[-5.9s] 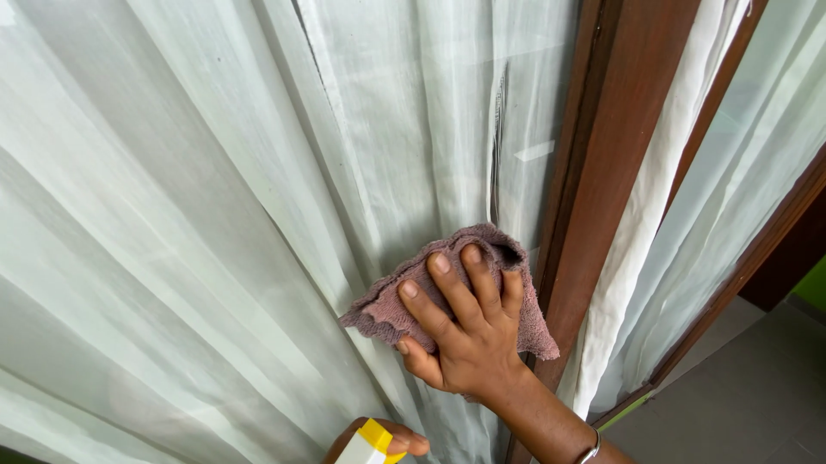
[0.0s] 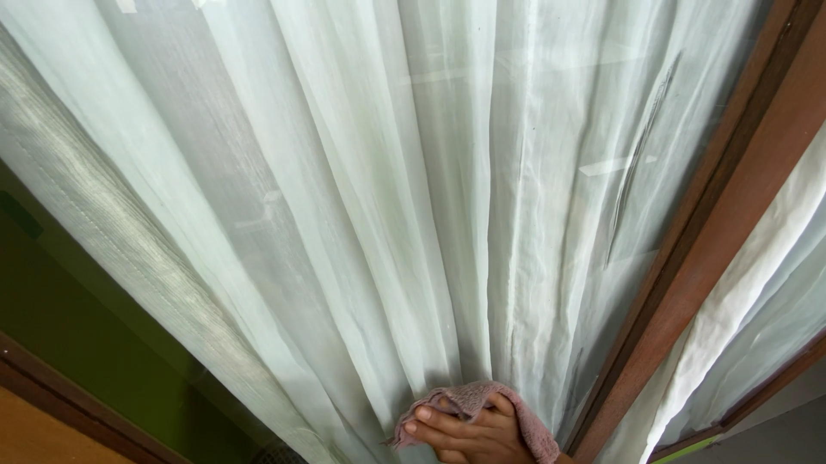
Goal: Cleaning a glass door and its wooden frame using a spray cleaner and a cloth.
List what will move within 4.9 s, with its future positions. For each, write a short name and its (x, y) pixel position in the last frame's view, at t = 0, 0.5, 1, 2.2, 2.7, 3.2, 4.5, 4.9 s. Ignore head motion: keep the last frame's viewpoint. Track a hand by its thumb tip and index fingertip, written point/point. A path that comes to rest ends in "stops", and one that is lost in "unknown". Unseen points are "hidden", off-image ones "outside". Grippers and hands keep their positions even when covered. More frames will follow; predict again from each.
mauve cleaning cloth: (475, 412) (617, 252) (575, 350) (560, 354) (609, 353) (585, 308) (593, 216) (445, 263)
yellow spray bottle with white head: hidden hidden (392, 421) (499, 379) (537, 372) (464, 373) (393, 382) (371, 403)
right hand: (433, 439)/(411, 425) (545, 270)/(588, 214) (523, 361)/(558, 324) (530, 375)/(536, 355) (614, 360)/(616, 338) (593, 310)/(602, 278) (539, 210)/(581, 155) (385, 294)/(404, 240)

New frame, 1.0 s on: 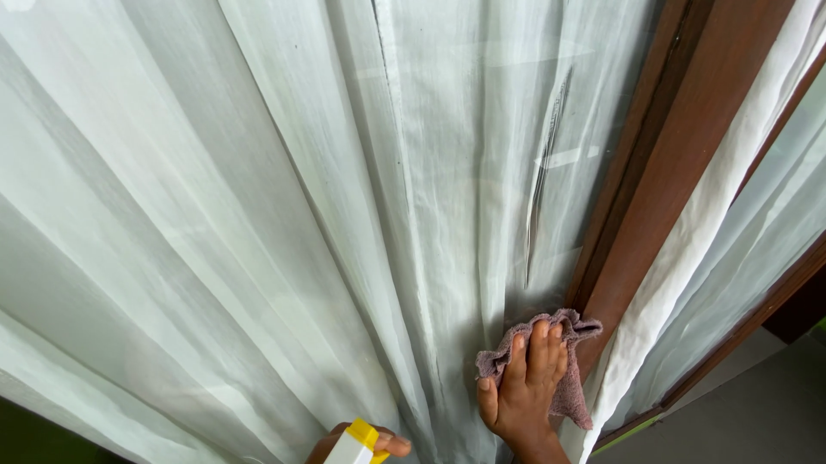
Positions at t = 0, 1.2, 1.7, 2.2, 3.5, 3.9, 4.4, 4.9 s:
mauve cleaning cloth: (539, 361) (525, 363) (573, 367) (544, 325) (545, 226) (387, 286) (323, 343) (547, 175)
yellow spray bottle with white head: (354, 447) (450, 421) (495, 401) (416, 408) (329, 434) (318, 443) (294, 453) (325, 418)
left hand: (355, 439)/(380, 442) (512, 431)/(431, 335) (518, 387)/(487, 318) (453, 408)/(406, 348) (382, 447)/(323, 372) (306, 419)/(355, 410) (340, 460)/(312, 416) (349, 430)/(350, 391)
right hand: (486, 375)/(520, 334) (495, 389)/(500, 367) (578, 374)/(579, 350) (552, 327)/(560, 291) (487, 221)/(529, 157) (320, 326)/(337, 263) (268, 396)/(233, 362) (477, 175)/(535, 95)

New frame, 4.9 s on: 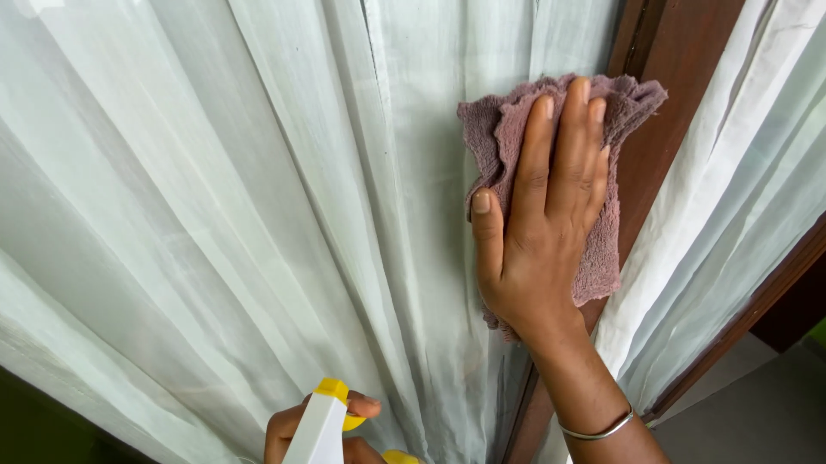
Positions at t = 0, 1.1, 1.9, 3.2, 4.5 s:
mauve cleaning cloth: (555, 187) (538, 298) (470, 404) (254, 461) (550, 261)
yellow spray bottle with white head: (323, 432) (338, 449) (316, 460) hidden (385, 432)
left hand: (347, 444)/(348, 403) outside/(349, 419) outside/(353, 441) unknown
right hand: (484, 186)/(544, 108) (486, 297)/(524, 246) (423, 428)/(426, 394) outside (499, 261)/(515, 207)

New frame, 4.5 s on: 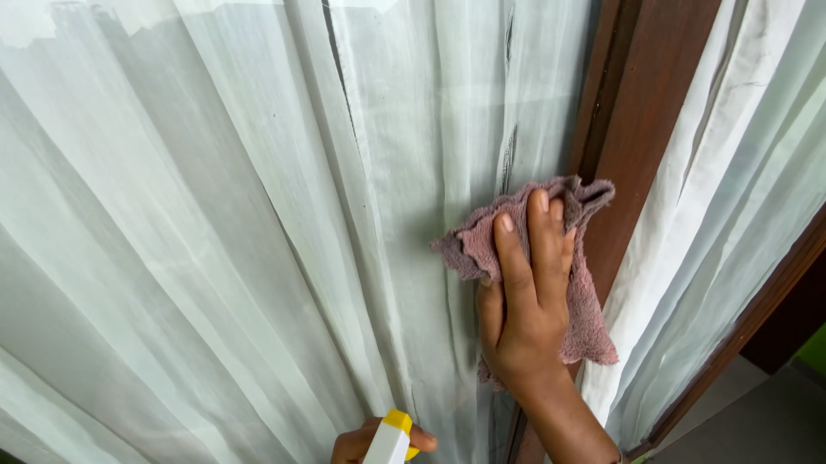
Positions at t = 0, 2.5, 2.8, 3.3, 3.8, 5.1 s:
mauve cleaning cloth: (536, 264) (726, 136) (641, 313) (566, 393) (554, 447) (711, 77)
yellow spray bottle with white head: (390, 442) hidden hidden hidden (478, 441) hidden
right hand: (490, 267)/(501, 218) (665, 92)/outside (590, 292)/(647, 244) (548, 424)/(545, 399) (562, 460)/(559, 417) (673, 48)/outside

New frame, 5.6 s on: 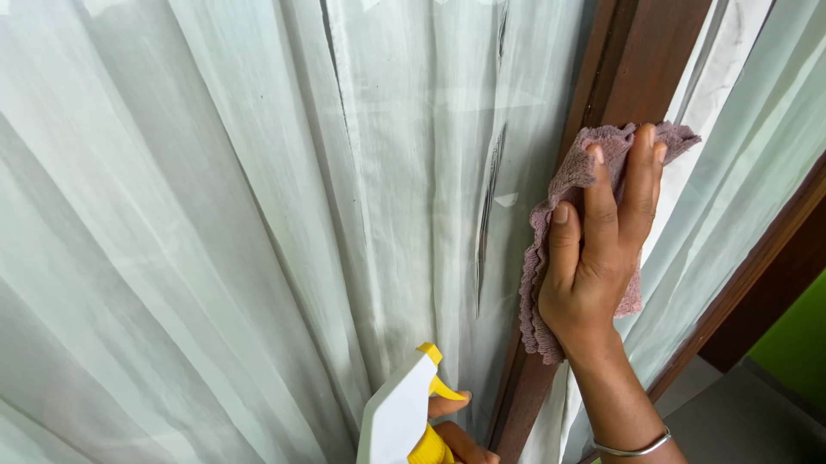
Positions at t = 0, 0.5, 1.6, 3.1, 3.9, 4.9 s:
mauve cleaning cloth: (594, 226) (591, 230) (559, 322) (606, 171) (569, 294) (606, 181)
yellow spray bottle with white head: hidden (418, 425) (419, 449) (410, 451) (418, 448) (399, 440)
right hand: (566, 200)/(594, 148) (571, 200)/(594, 155) (540, 303)/(555, 270) (620, 75)/(600, 56) (542, 276)/(548, 241) (600, 136)/(612, 72)

